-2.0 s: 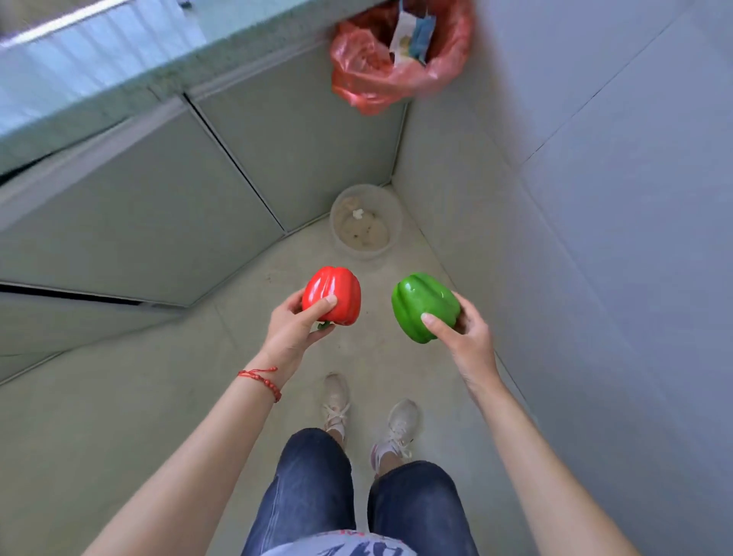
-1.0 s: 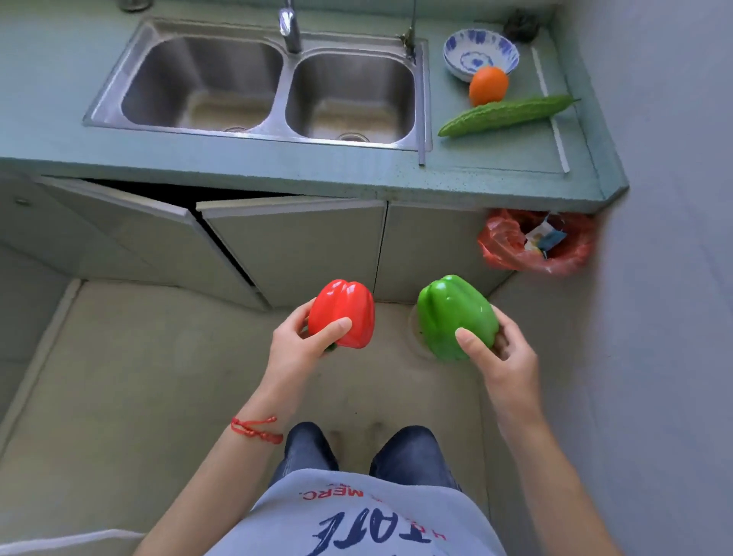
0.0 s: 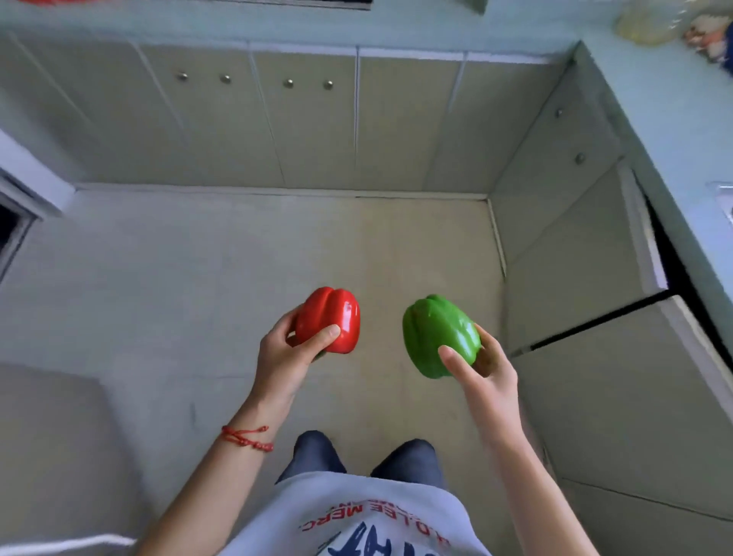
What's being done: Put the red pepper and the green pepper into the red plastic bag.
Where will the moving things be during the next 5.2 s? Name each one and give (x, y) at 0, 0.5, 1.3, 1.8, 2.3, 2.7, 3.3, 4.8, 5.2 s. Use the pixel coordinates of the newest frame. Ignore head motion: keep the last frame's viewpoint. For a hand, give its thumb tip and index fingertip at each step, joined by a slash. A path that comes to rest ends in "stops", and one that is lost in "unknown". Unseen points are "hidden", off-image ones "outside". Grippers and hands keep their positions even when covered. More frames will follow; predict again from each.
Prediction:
red bell pepper: (328, 320) (161, 335) (100, 218) (3, 98) (6, 11) outside outside outside outside
green bell pepper: (440, 335) (283, 274) (209, 163) (120, 69) outside outside outside outside outside
left hand: (340, 326)/(319, 302) (171, 329)/(151, 327) (103, 211)/(84, 215) outside (4, 3)/outside outside outside outside outside
right hand: (434, 350)/(457, 324) (264, 281)/(277, 255) (188, 147)/(200, 141) (83, 37)/(107, 45) outside outside outside outside outside

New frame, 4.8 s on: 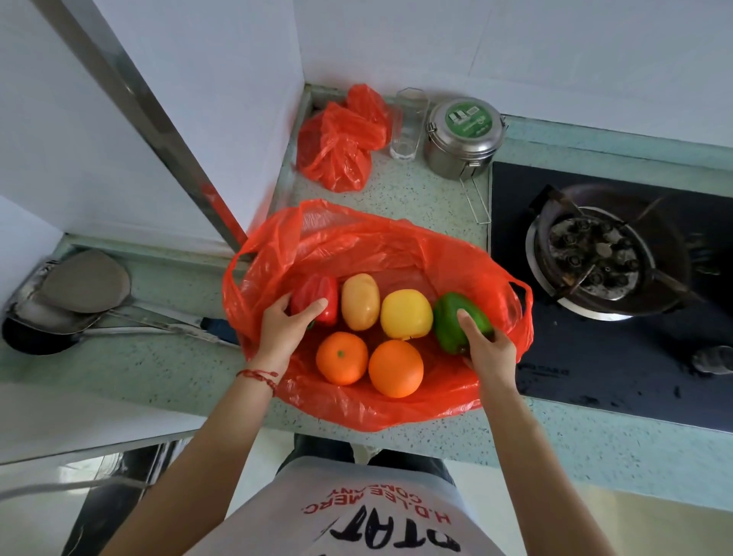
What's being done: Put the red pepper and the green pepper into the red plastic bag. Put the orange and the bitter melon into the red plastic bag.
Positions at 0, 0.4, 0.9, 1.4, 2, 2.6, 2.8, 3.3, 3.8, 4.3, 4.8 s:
left hand: (327, 296)/(315, 287) (321, 303)/(295, 282) (336, 305)/(324, 274) (411, 364)/(409, 329) outside/(553, 503) outside outside outside outside outside unknown
right hand: (458, 307)/(468, 314) (452, 314)/(469, 328) (458, 338)/(490, 320) (505, 432)/(551, 422) outside outside outside outside outside unknown

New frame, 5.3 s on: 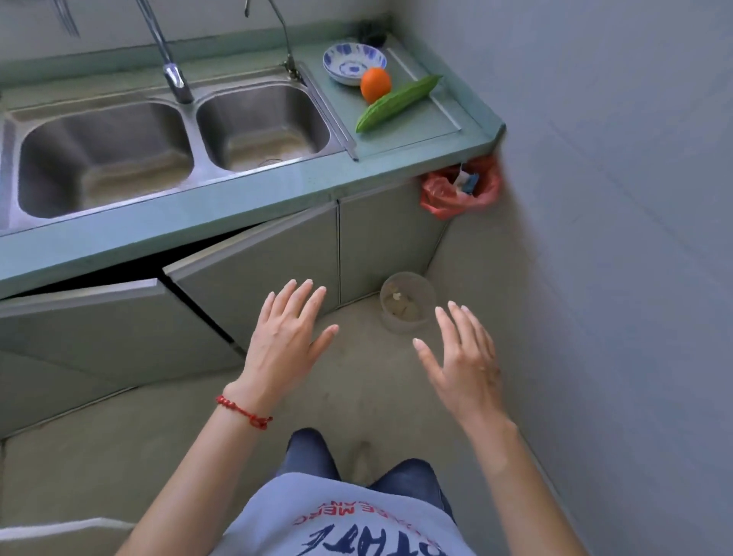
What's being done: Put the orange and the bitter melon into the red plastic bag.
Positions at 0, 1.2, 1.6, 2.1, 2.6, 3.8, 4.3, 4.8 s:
orange: (376, 85) (376, 85) (376, 85) (375, 84) (349, 80) (318, 109) (293, 168) (223, 304)
green bitter melon: (397, 103) (397, 103) (397, 103) (397, 103) (395, 103) (393, 90) (358, 118) (257, 204)
left hand: (339, 317)/(318, 300) (368, 100)/(357, 91) (368, 76)/(355, 82) (381, 68)/(368, 83) (353, 68)/(342, 77) (321, 96)/(305, 108) (297, 156)/(281, 169) (219, 283)/(204, 317)
right hand: (420, 333)/(442, 315) (416, 104)/(426, 102) (422, 88)/(425, 97) (424, 95)/(427, 104) (400, 82)/(406, 100) (388, 85)/(390, 82) (357, 118)/(354, 108) (267, 210)/(248, 196)

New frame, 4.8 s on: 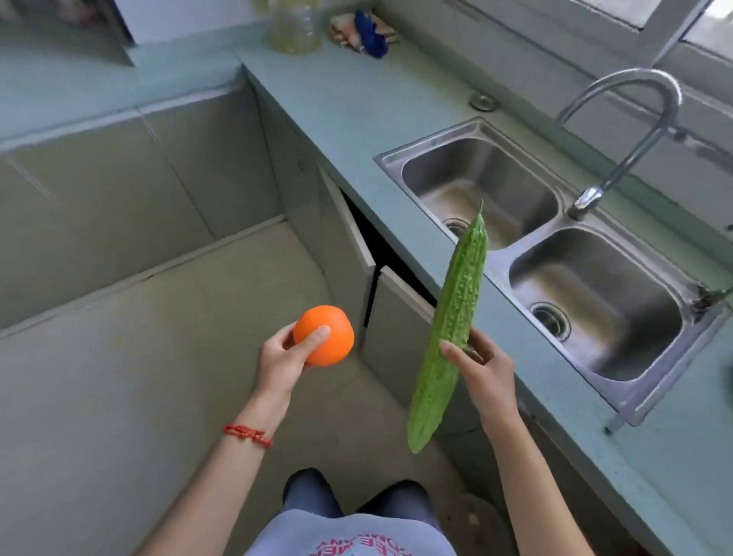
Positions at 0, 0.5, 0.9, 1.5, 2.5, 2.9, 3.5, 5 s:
orange: (323, 336) (112, 398) (24, 514) outside outside outside outside outside
green bitter melon: (450, 330) (243, 307) (128, 353) outside outside outside outside outside
left hand: (330, 329)/(316, 322) (114, 385)/(101, 388) (6, 512)/outside outside outside outside outside outside
right hand: (440, 345)/(450, 320) (244, 325)/(235, 298) (139, 365)/(116, 350) outside outside outside outside outside

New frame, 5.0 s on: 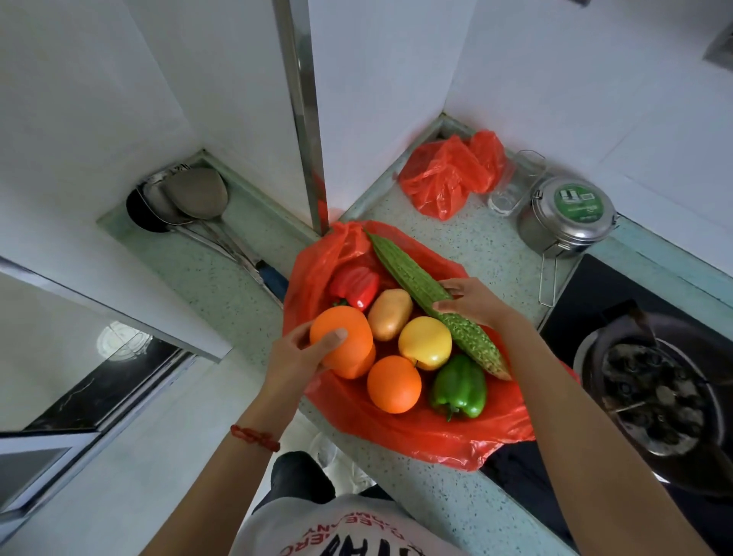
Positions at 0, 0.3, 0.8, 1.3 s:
orange: (341, 336) (351, 332) (395, 340) (385, 336)
left hand: (342, 330)/(332, 321) (356, 324)/(343, 313) (411, 335)/(386, 317) (396, 335)/(371, 304)
right hand: (430, 307)/(438, 282) (435, 300)/(442, 277) (469, 309)/(470, 292) (475, 320)/(475, 304)

